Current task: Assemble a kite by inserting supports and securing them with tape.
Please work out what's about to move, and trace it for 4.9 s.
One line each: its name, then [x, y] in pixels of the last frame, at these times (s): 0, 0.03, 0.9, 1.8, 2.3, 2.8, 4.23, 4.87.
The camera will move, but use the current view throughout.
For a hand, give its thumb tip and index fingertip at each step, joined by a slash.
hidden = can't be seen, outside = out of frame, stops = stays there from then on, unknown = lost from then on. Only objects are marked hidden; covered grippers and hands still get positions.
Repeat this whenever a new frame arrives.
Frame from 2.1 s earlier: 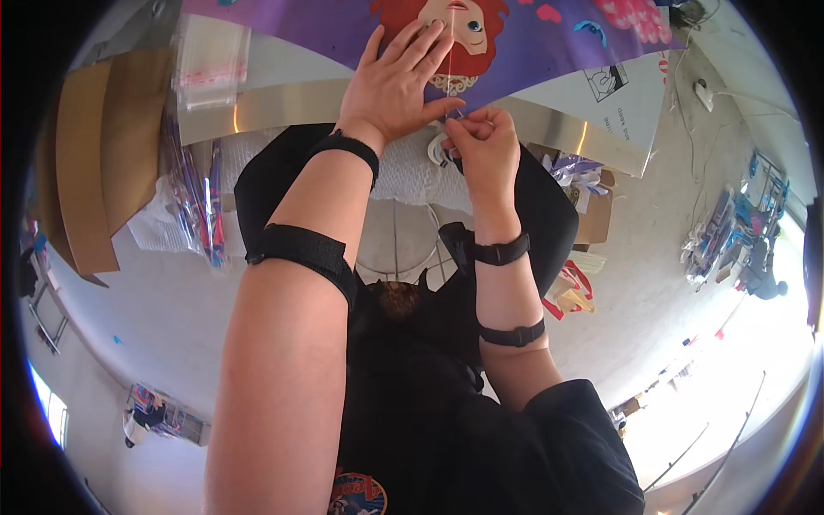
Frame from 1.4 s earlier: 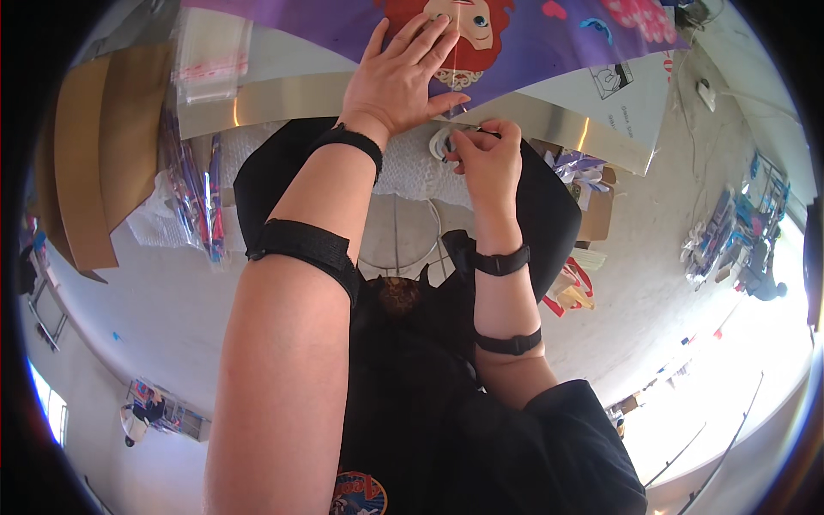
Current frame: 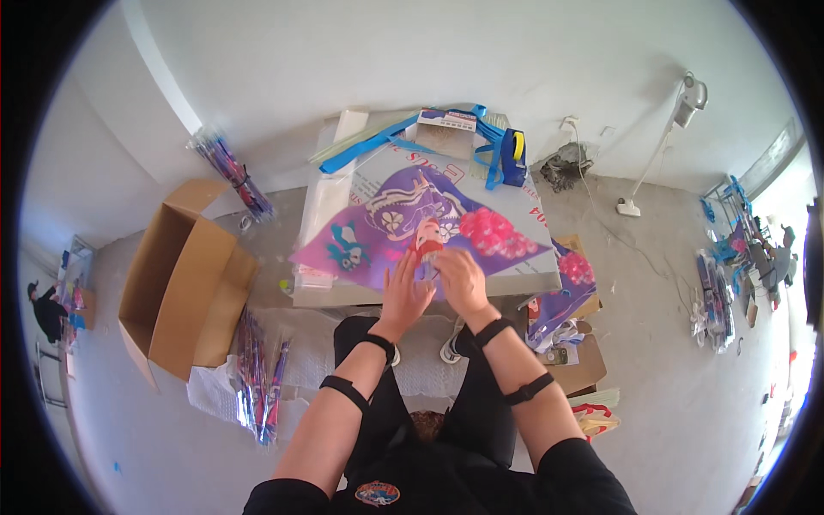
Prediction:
purple princess kite sheet: [422, 225] [420, 229] [435, 353] [449, 398] [451, 403] [449, 404] [382, 261] [402, 255]
left hand: [427, 288]/[420, 255] [426, 281]/[417, 248] [455, 288]/[452, 284] [452, 311]/[452, 304] [462, 318]/[463, 307] [461, 316]/[464, 305] [343, 203]/[342, 198] [411, 248]/[406, 227]
right hand: [441, 271]/[437, 264] [440, 264]/[437, 258] [525, 278]/[534, 245] [530, 271]/[533, 249] [541, 278]/[541, 273] [572, 263]/[557, 259] [499, 236]/[495, 234] [499, 228]/[498, 221]

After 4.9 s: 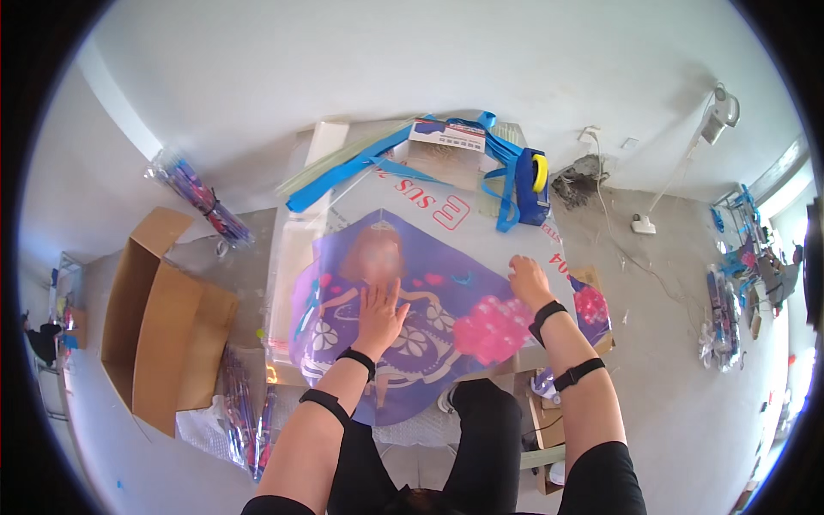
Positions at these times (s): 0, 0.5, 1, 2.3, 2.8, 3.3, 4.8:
thin white rod with connector: hidden hidden hidden [427, 159] [456, 190] [438, 297] [472, 276]
thin white rod with connector: hidden hidden hidden [426, 160] [454, 190] [438, 297] [457, 312]
thin white rod with connector: hidden hidden hidden [426, 160] [453, 191] [437, 298] [450, 318]
right hand: [512, 275]/[511, 266] [460, 204]/[460, 196] [448, 179]/[448, 172] [481, 164]/[478, 164] [513, 206]/[514, 206] [482, 329]/[484, 327] [513, 308]/[511, 307]

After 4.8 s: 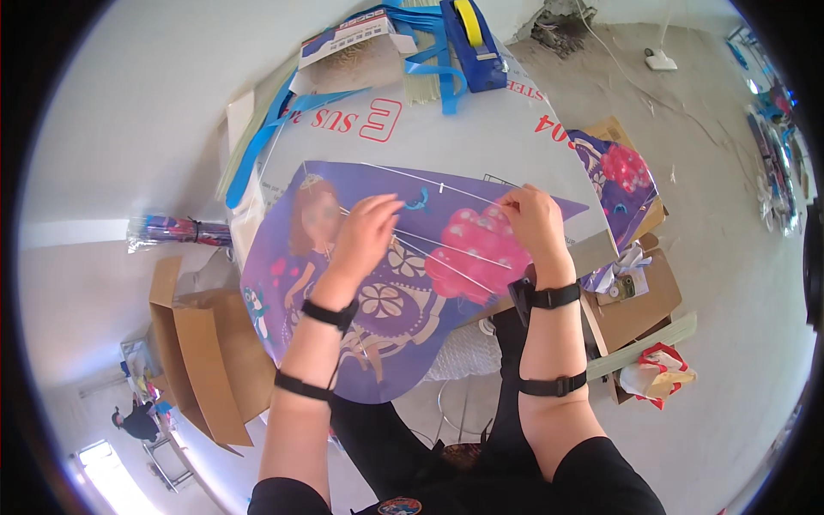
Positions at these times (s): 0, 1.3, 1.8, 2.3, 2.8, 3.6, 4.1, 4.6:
thin white rod with connector: [440, 185] [463, 183] stops
left hand: [387, 217]/[388, 203] [464, 195]/[462, 184] [465, 196]/[463, 184] [455, 195]/[454, 181] stops
right hand: [510, 209]/[508, 208] [534, 201]/[531, 200] [534, 200]/[534, 200] [526, 197]/[522, 194] [513, 200]/[511, 196] stops

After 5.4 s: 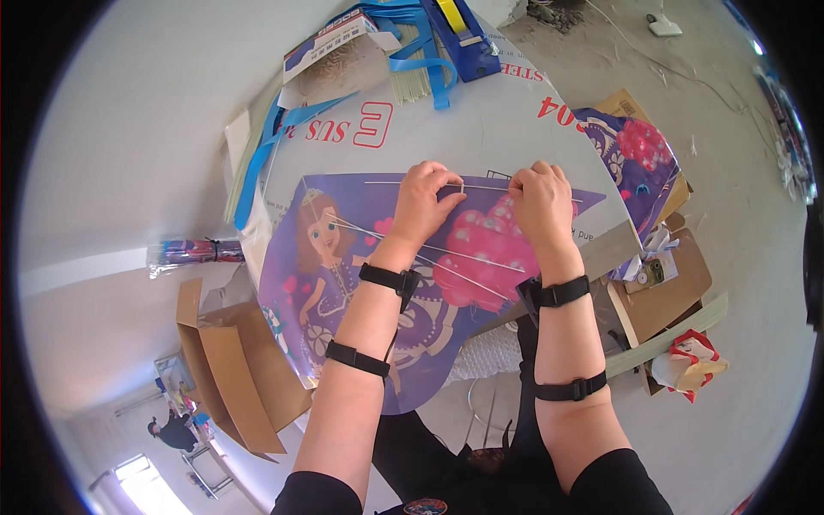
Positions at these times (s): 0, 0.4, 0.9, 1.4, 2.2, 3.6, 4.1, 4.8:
thin white rod with connector: [462, 185] [462, 185] [466, 185] [462, 186] [464, 185] [468, 185] [427, 205] [427, 205]

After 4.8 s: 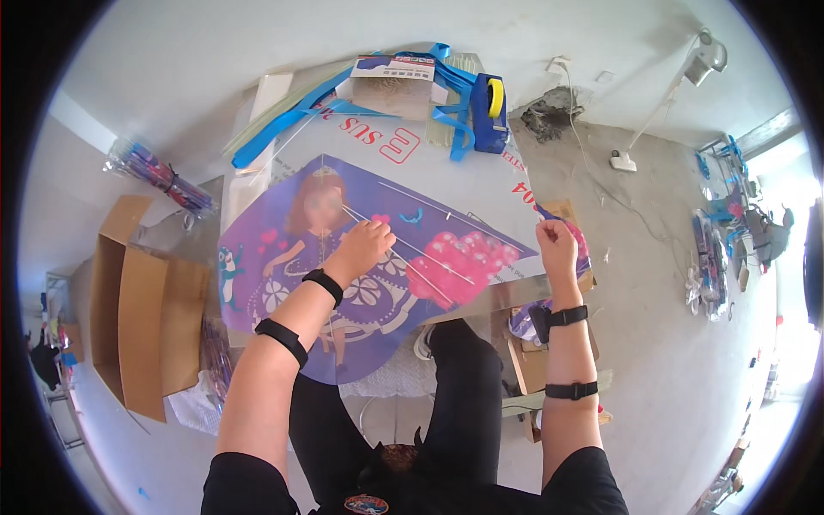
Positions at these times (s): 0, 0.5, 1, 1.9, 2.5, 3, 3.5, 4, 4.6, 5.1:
thin white rod with connector: [399, 257] [393, 262] [409, 248] [492, 215] [501, 217] [496, 220] [484, 226] [359, 241] hidden hidden
strip of clear tape: hidden hidden hidden hidden [509, 137] [498, 223] [497, 225] [504, 217] [494, 219] [490, 224]
left hand: [383, 245]/[384, 244] [383, 251]/[381, 251] [408, 249]/[413, 239] [493, 215]/[495, 210] [496, 220]/[497, 213] [493, 212]/[497, 204] [475, 215]/[477, 210] [352, 231]/[348, 226] [489, 135]/[491, 144] [492, 136]/[488, 137]
right hand: [539, 228]/[540, 227] [536, 254]/[536, 252] [539, 264]/[540, 263] [508, 130]/[508, 134] [507, 134]/[507, 140] [500, 297]/[496, 301] [508, 295]/[504, 300] [513, 293]/[509, 299] [492, 301]/[491, 305] [489, 313]/[488, 314]

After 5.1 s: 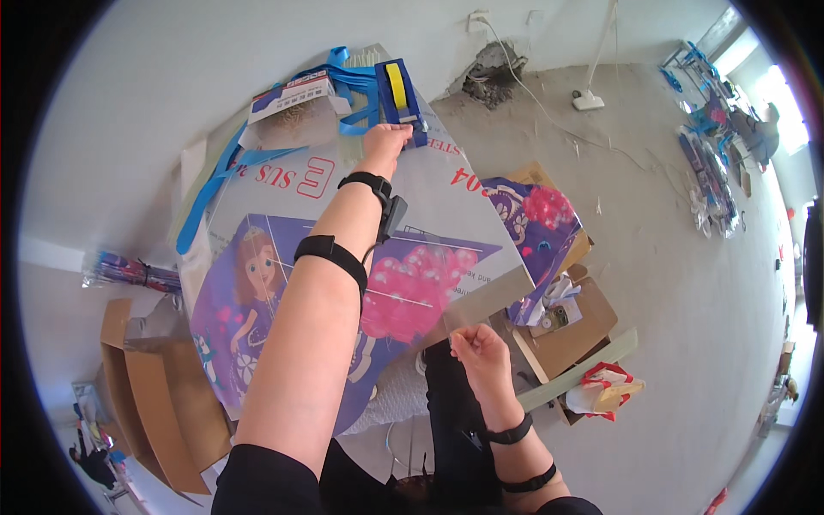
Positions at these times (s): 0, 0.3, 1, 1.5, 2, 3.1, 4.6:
strip of clear tape: [431, 232] [427, 235] [373, 239] [388, 233] [387, 232] [391, 235] [394, 235]
left hand: [411, 126]/[408, 129] [402, 142]/[395, 146] [252, 220]/[245, 208] [278, 226]/[277, 221] [278, 223]/[277, 221] [291, 222]/[288, 222] [296, 222]/[291, 222]
right hand: [453, 337]/[453, 338] [459, 338]/[457, 338] [490, 270]/[494, 267] [495, 250]/[496, 248] [492, 248]/[494, 244] [494, 253]/[496, 252] [495, 254]/[499, 247]

